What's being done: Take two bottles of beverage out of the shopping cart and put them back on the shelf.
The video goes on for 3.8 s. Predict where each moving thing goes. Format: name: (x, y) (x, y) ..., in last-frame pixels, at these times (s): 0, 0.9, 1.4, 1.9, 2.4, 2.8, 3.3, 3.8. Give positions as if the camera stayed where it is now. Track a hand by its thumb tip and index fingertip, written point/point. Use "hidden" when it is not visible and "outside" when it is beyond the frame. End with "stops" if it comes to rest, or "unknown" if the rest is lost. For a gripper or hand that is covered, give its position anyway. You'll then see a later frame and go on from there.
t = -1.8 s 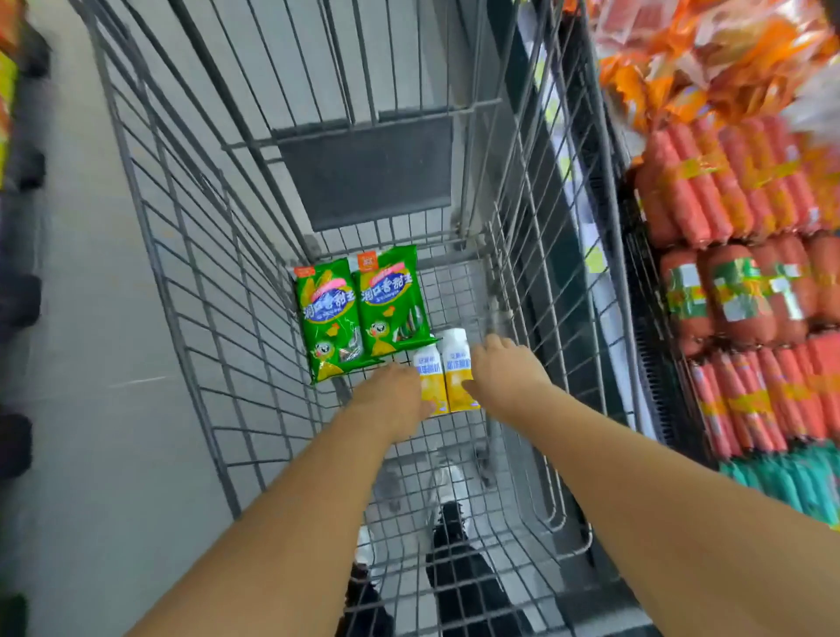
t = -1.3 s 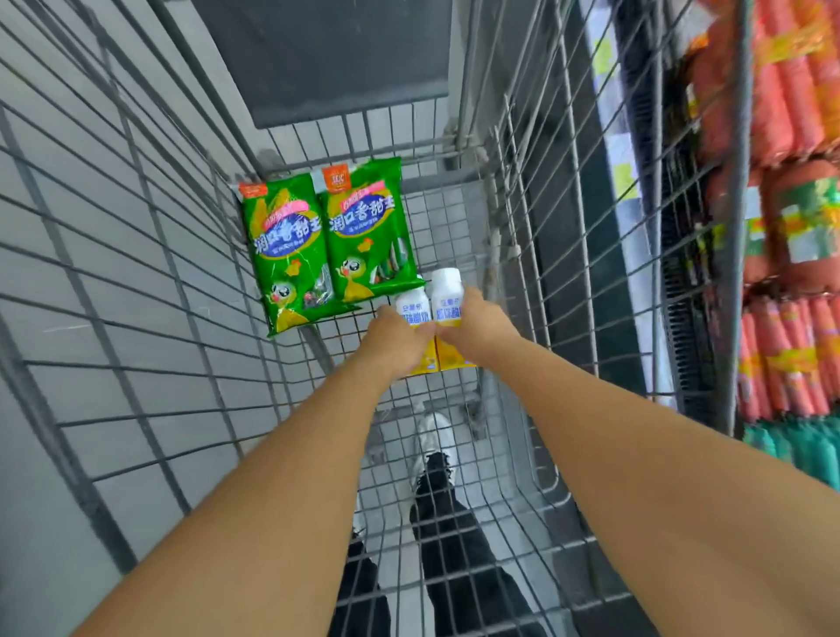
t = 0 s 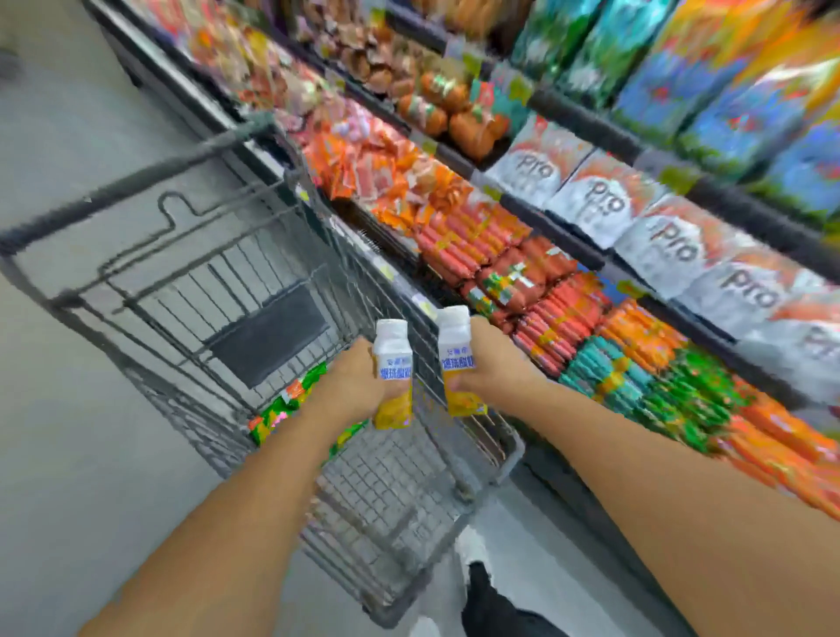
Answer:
white and yellow yogurt drink bottle: (392, 374) outside hidden hidden hidden hidden hidden hidden
left hand: (408, 385)/(379, 366) outside unknown
right hand: (449, 380)/(457, 340) outside unknown

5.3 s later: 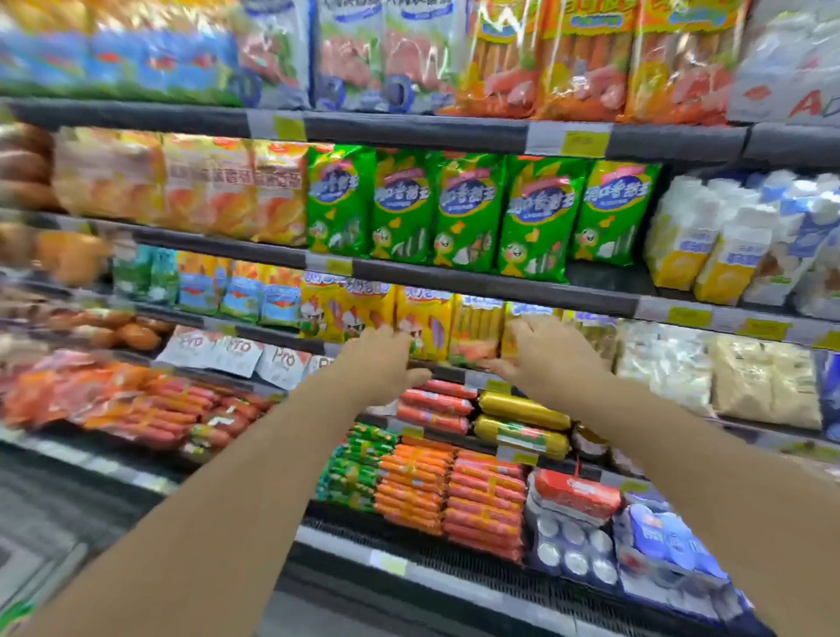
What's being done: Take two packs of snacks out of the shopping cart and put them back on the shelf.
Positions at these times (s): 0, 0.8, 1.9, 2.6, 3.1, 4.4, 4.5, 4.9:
green sausage snack pack: hidden hidden outside outside outside outside outside (9, 493)
green sausage snack pack: hidden hidden outside outside outside outside outside (81, 458)
left hand: (430, 372)/(402, 340) outside outside outside outside outside outside (23, 503)/outside
right hand: (485, 359)/(513, 337) (2, 558)/(34, 511) outside/(7, 609) outside/(38, 623) outside/(46, 627) outside/(31, 581) outside/(32, 568) (88, 475)/(121, 461)

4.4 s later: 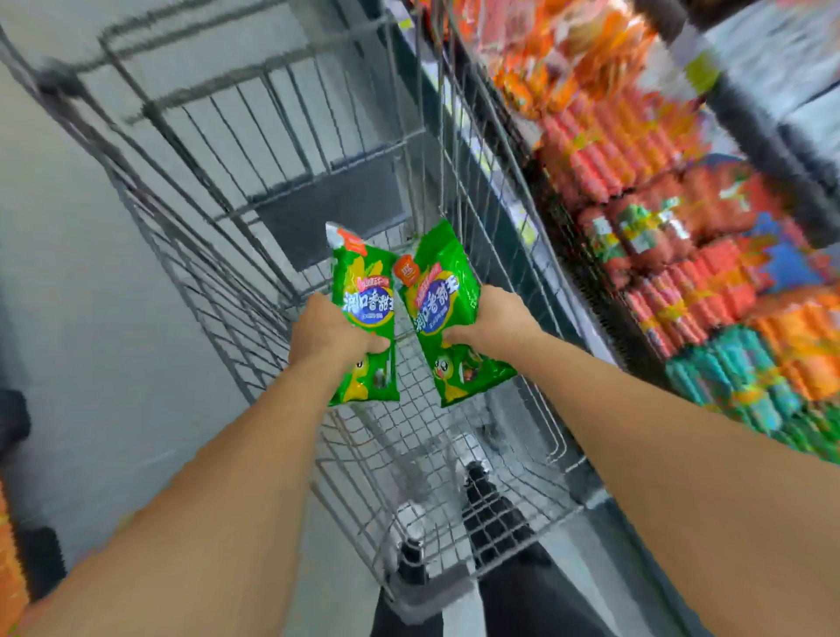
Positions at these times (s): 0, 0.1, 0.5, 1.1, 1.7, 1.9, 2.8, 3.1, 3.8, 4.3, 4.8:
green sausage snack pack: (364, 322) (375, 310) (675, 283) hidden hidden hidden hidden hidden hidden hidden hidden
green sausage snack pack: (448, 313) (476, 317) outside hidden hidden hidden hidden hidden hidden hidden hidden
left hand: (397, 343)/(339, 322) (414, 340)/(357, 315) (698, 340)/(638, 266) unknown
right hand: (440, 334)/(469, 323) (464, 339)/(498, 330) outside unknown

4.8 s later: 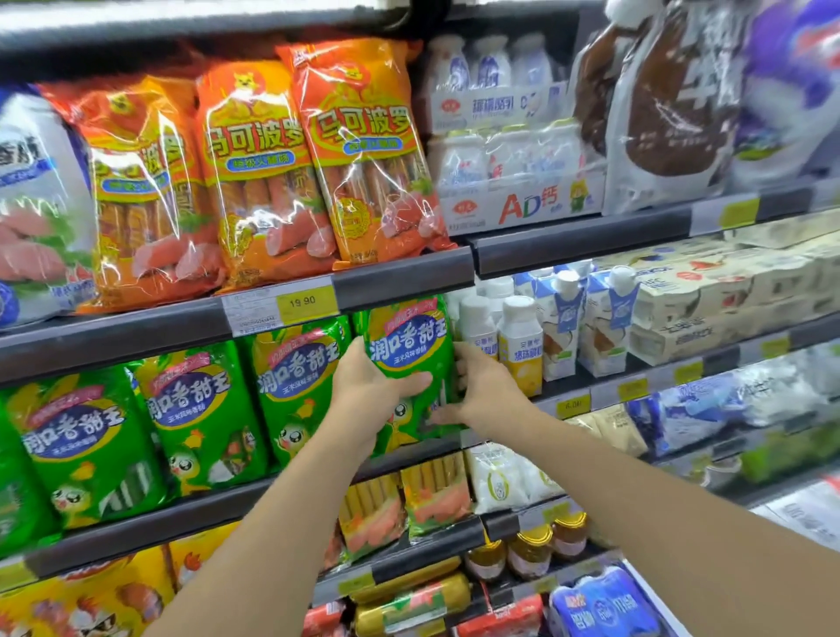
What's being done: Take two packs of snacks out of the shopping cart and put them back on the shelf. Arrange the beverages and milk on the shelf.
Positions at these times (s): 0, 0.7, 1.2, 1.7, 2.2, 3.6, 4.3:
left hand: (441, 380)/(396, 347) (402, 414)/(379, 355) (417, 449)/(393, 382) (436, 445)/(429, 406) (497, 392)/(462, 363) (498, 386)/(466, 367) (499, 392)/(468, 369)
right hand: (425, 426)/(438, 358) (424, 399)/(437, 369) (421, 415)/(439, 357) (519, 404)/(536, 383) (527, 392)/(544, 396) (510, 384)/(541, 383) (521, 383)/(546, 393)

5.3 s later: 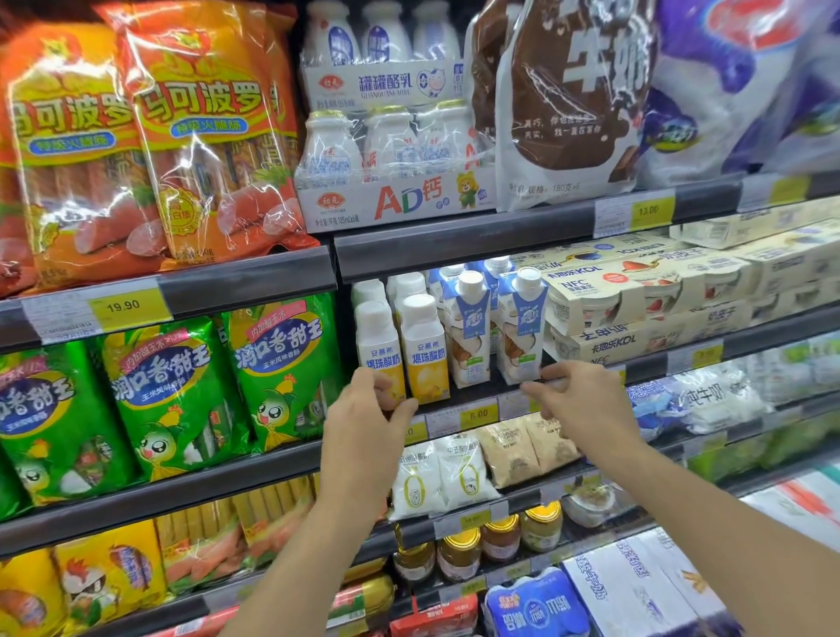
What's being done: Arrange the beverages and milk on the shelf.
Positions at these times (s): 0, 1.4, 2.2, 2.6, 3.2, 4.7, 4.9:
left hand: (413, 397)/(392, 382) (496, 356)/(469, 367) (499, 358)/(468, 367) (495, 358)/(466, 366) (439, 379)/(402, 389) (365, 397)/(334, 414) (320, 404)/(289, 432)
right hand: (522, 381)/(537, 376) (520, 368)/(542, 380) (519, 370)/(541, 384) (517, 365)/(539, 380) (527, 373)/(533, 375) (534, 378)/(548, 373) (523, 386)/(537, 389)

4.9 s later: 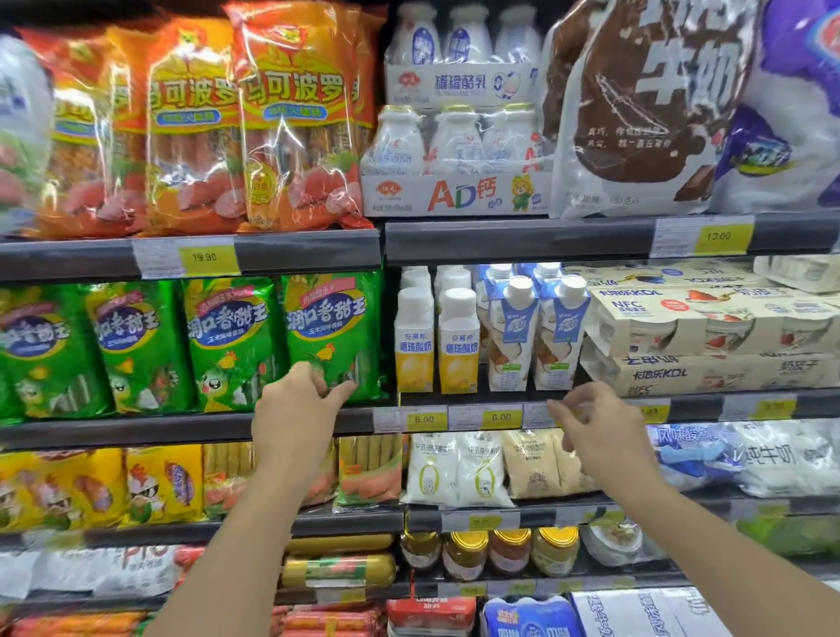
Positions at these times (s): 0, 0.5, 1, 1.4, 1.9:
left hand: (353, 375)/(321, 394) (435, 377)/(404, 362) (426, 375)/(409, 366) (424, 376)/(409, 366) (410, 402)/(383, 379)
right hand: (550, 397)/(565, 404) (460, 391)/(502, 424) (459, 381)/(495, 411) (458, 382)/(494, 413) (536, 409)/(550, 422)

